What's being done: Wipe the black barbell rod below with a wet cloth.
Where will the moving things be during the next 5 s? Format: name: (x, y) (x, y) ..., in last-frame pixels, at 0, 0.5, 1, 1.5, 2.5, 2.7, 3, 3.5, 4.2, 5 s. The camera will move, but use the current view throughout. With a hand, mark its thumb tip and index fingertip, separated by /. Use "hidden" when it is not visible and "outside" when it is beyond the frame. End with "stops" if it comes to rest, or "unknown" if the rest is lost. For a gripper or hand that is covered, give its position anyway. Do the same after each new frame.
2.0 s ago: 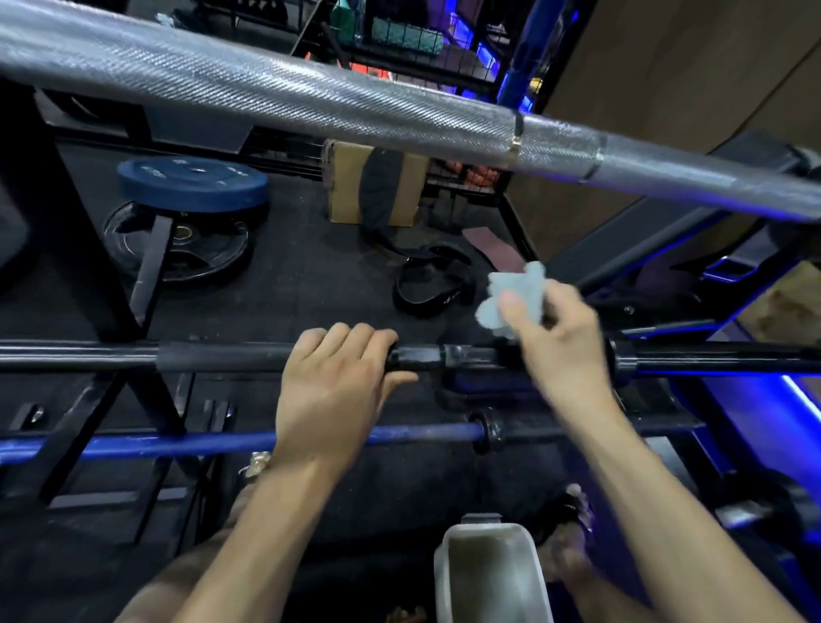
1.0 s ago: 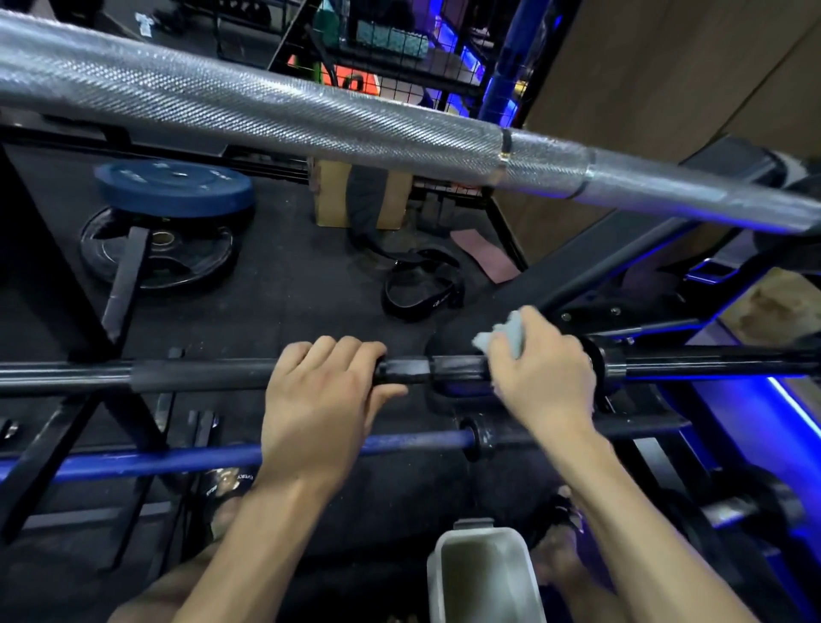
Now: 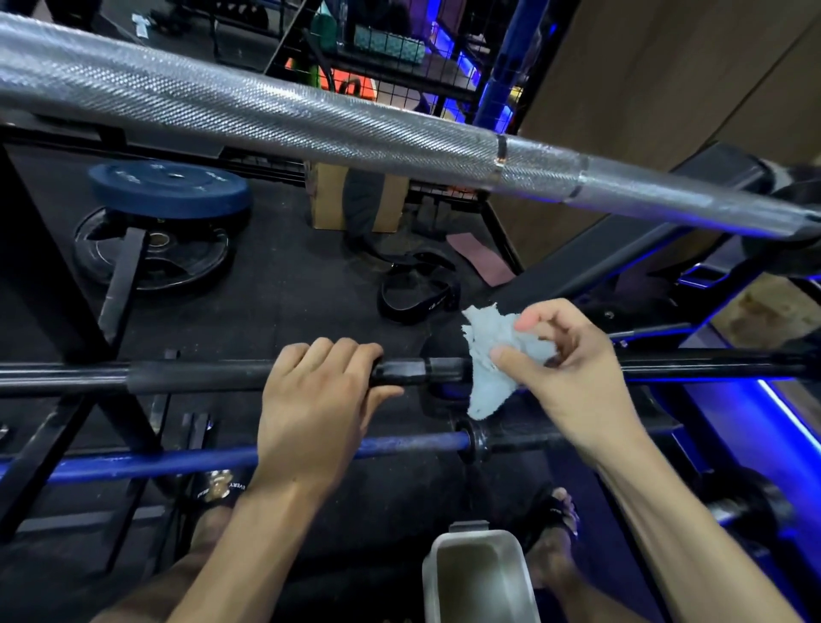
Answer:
light blue cloth: (494, 356) (502, 371) (442, 341) (428, 360) (452, 364) (491, 335) (491, 269) (405, 375) (440, 385) (418, 391)
left hand: (394, 380)/(365, 354) (397, 381)/(367, 355) (397, 378)/(368, 355) (384, 385)/(368, 358) (364, 383)/(343, 351) stops
right hand: (497, 352)/(518, 342) (502, 348)/(503, 334) (444, 336)/(444, 341) (447, 335)/(446, 342) (474, 310)/(461, 325) (561, 240)/(543, 247) (559, 228)/(550, 234) (428, 374)/(426, 358) (460, 364)/(431, 354) (419, 349)/(421, 376)

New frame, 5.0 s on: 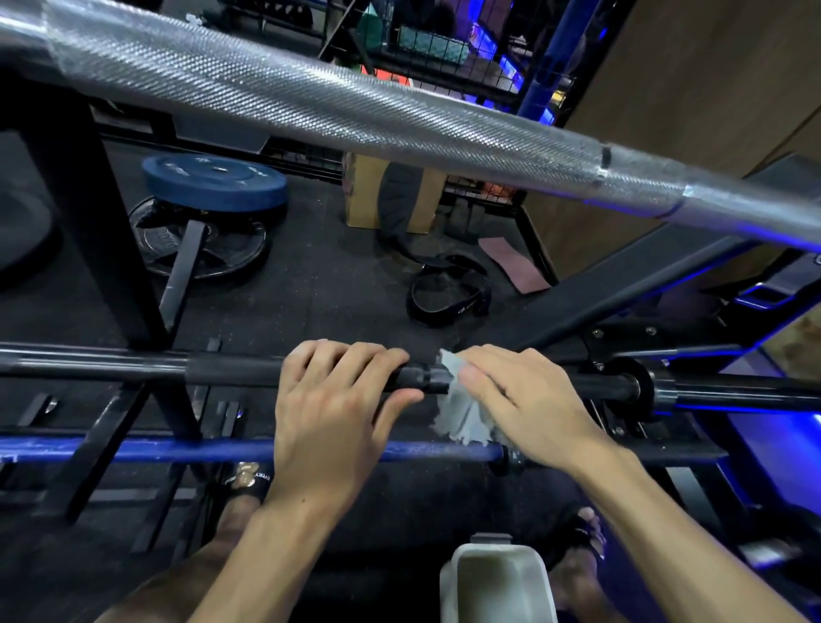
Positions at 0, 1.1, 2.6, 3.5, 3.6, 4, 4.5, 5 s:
light blue cloth: (462, 401) (450, 405) (444, 378) (488, 395) (447, 411) (423, 427) (511, 376) (481, 321)
left hand: (412, 385)/(390, 357) (420, 387)/(376, 377) (414, 385)/(386, 361) stops
right hand: (466, 358)/(464, 385) (453, 355)/(465, 395) (452, 387)/(443, 363) (498, 333)/(491, 335) (451, 356)/(444, 370) (437, 364)/(430, 375) (513, 308)/(514, 328) (520, 286)/(524, 297)

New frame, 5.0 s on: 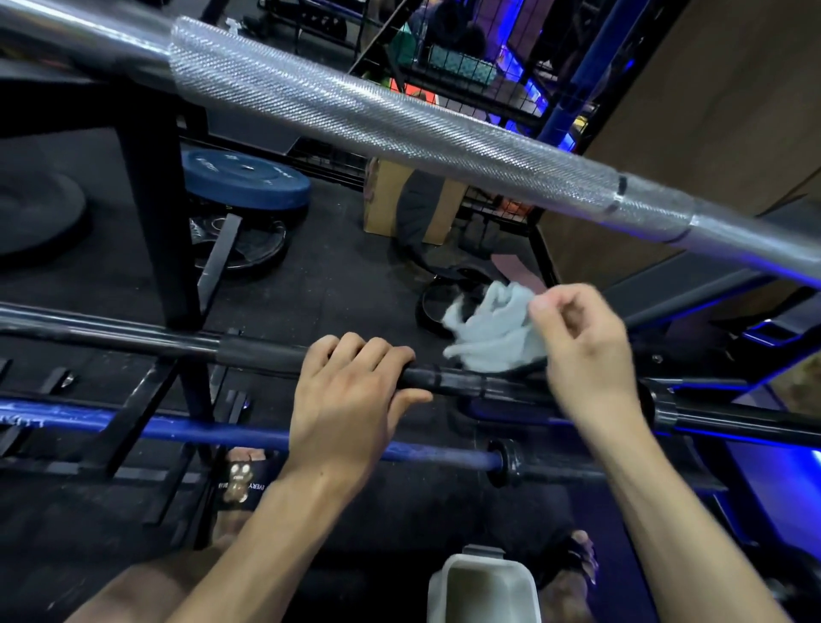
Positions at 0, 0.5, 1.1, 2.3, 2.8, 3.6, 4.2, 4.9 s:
light blue cloth: (495, 330) (455, 383) (494, 291) (434, 363) (444, 349) (417, 376) (435, 361) (411, 362)
left hand: (428, 385)/(402, 362) (425, 386)/(402, 362) (430, 385)/(402, 361) (428, 385)/(402, 361) (429, 386)/(402, 361) (394, 383)/(350, 334) (391, 392)/(356, 331) (392, 392)/(357, 336)
right hand: (535, 301)/(539, 311) (482, 349)/(483, 356) (519, 284)/(522, 285) (441, 349)/(447, 384) (455, 348)/(451, 388) (424, 373)/(415, 381) (452, 368)/(447, 389) (417, 359)/(431, 391)

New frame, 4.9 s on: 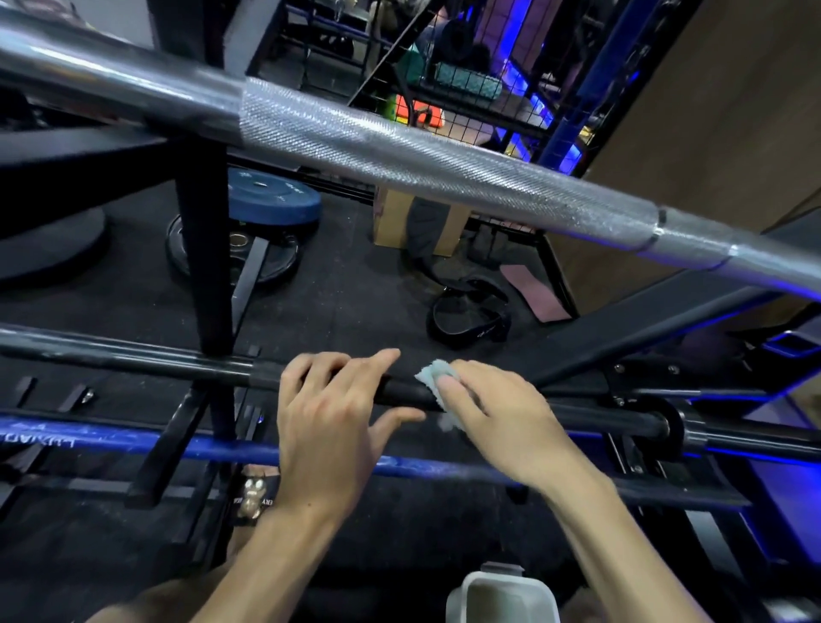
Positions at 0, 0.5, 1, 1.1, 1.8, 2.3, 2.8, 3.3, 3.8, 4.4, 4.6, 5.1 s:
light blue cloth: (436, 382) (410, 355) (445, 374) (439, 376) (416, 366) (420, 376) (518, 382) (554, 387) (514, 370) (475, 401) (468, 406) (428, 410)
left hand: (418, 411)/(382, 355) (416, 413)/(381, 355) (400, 415)/(380, 355) (399, 414)/(378, 355) (406, 414)/(382, 349) (404, 417)/(377, 347) (422, 411)/(381, 352) (422, 411)/(382, 358) (418, 413)/(381, 359) (419, 414)/(383, 361) (420, 415)/(383, 362) (411, 417)/(378, 348)
right hand: (443, 378)/(457, 410) (414, 346)/(424, 382) (424, 387)/(423, 384) (418, 382)/(410, 380) (435, 369)/(427, 371) (434, 346)/(436, 372) (537, 366)/(536, 383) (569, 358)/(567, 389) (516, 338)/(510, 332) (465, 438)/(459, 371) (459, 442)/(457, 379) (436, 376)/(427, 394)

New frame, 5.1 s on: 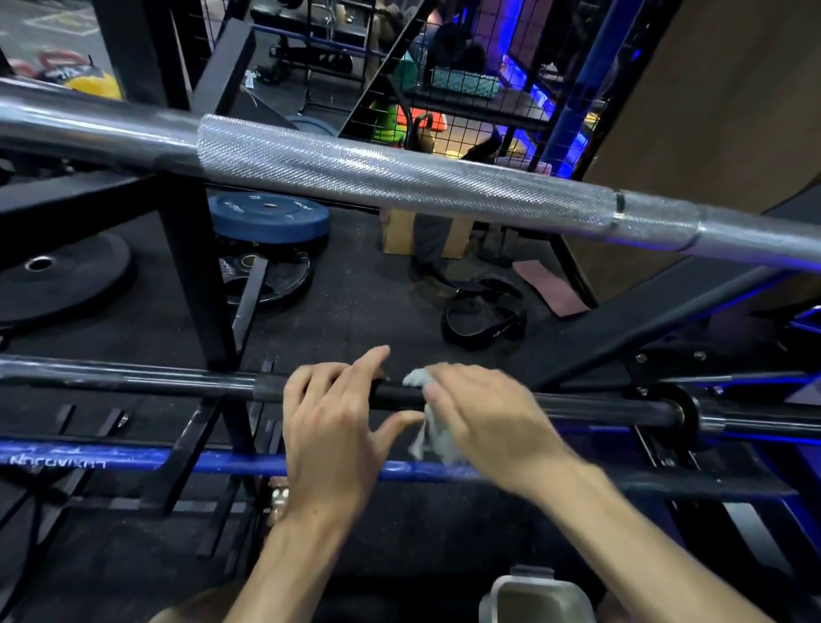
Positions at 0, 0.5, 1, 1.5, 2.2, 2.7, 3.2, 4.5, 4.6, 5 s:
light blue cloth: (430, 414) (397, 406) (497, 404) (517, 408) (509, 417) (460, 431) (468, 415) (376, 411) (440, 411) (246, 401)
left hand: (414, 421)/(377, 355) (386, 415)/(368, 346) (422, 418)/(375, 351) (423, 420)/(384, 365) (425, 407)/(387, 362) (419, 408)/(390, 382) (413, 411)/(392, 378) (193, 437)/(200, 395) (187, 438)/(187, 396) (177, 450)/(206, 410)
right hand: (434, 379)/(429, 398) (398, 366)/(407, 389) (503, 392)/(486, 395) (511, 414)/(489, 392) (551, 419)/(530, 379) (485, 401)/(494, 407) (488, 397)/(474, 404) (413, 405)/(417, 407) (484, 407)/(483, 412) (271, 386)/(293, 394)

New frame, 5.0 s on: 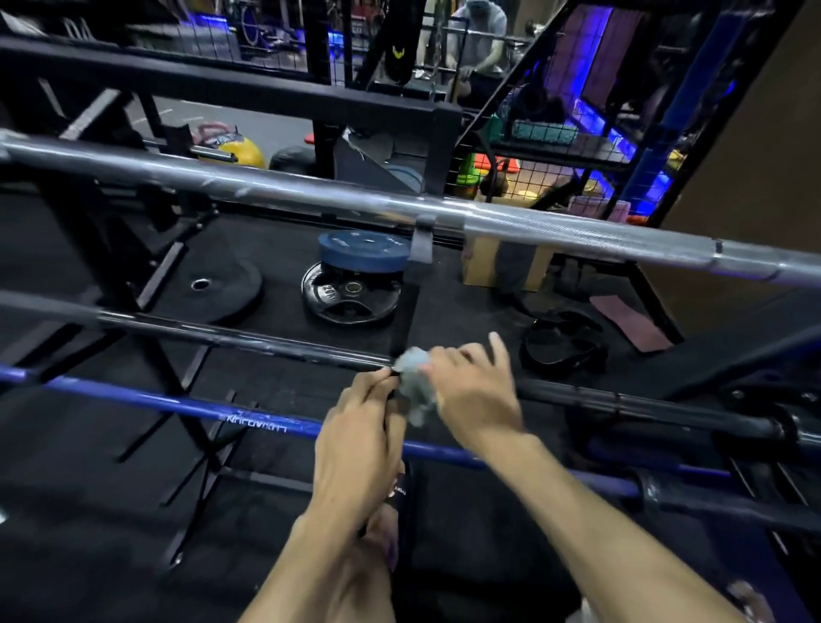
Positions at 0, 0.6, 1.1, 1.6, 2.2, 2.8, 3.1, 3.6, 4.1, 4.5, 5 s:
light blue cloth: (416, 382) (458, 390) (529, 397) (615, 407) (692, 422) (743, 439) outside (768, 408) (790, 471) (729, 427) (709, 435)
left hand: (393, 402)/(397, 382) (393, 410)/(399, 394) (396, 408)/(405, 389) (400, 405)/(407, 387) (583, 398)/(558, 385) (607, 403)/(549, 390) (599, 405)/(555, 392) (587, 403)/(548, 392) stops
right hand: (437, 371)/(445, 380) (478, 380)/(480, 378) (563, 387)/(553, 398) (638, 406)/(635, 399) (723, 405)/(724, 416) (780, 446)/(770, 431) outside (777, 478)/(777, 450) (808, 463)/(805, 453) (764, 414)/(742, 411) (740, 429)/(715, 414)

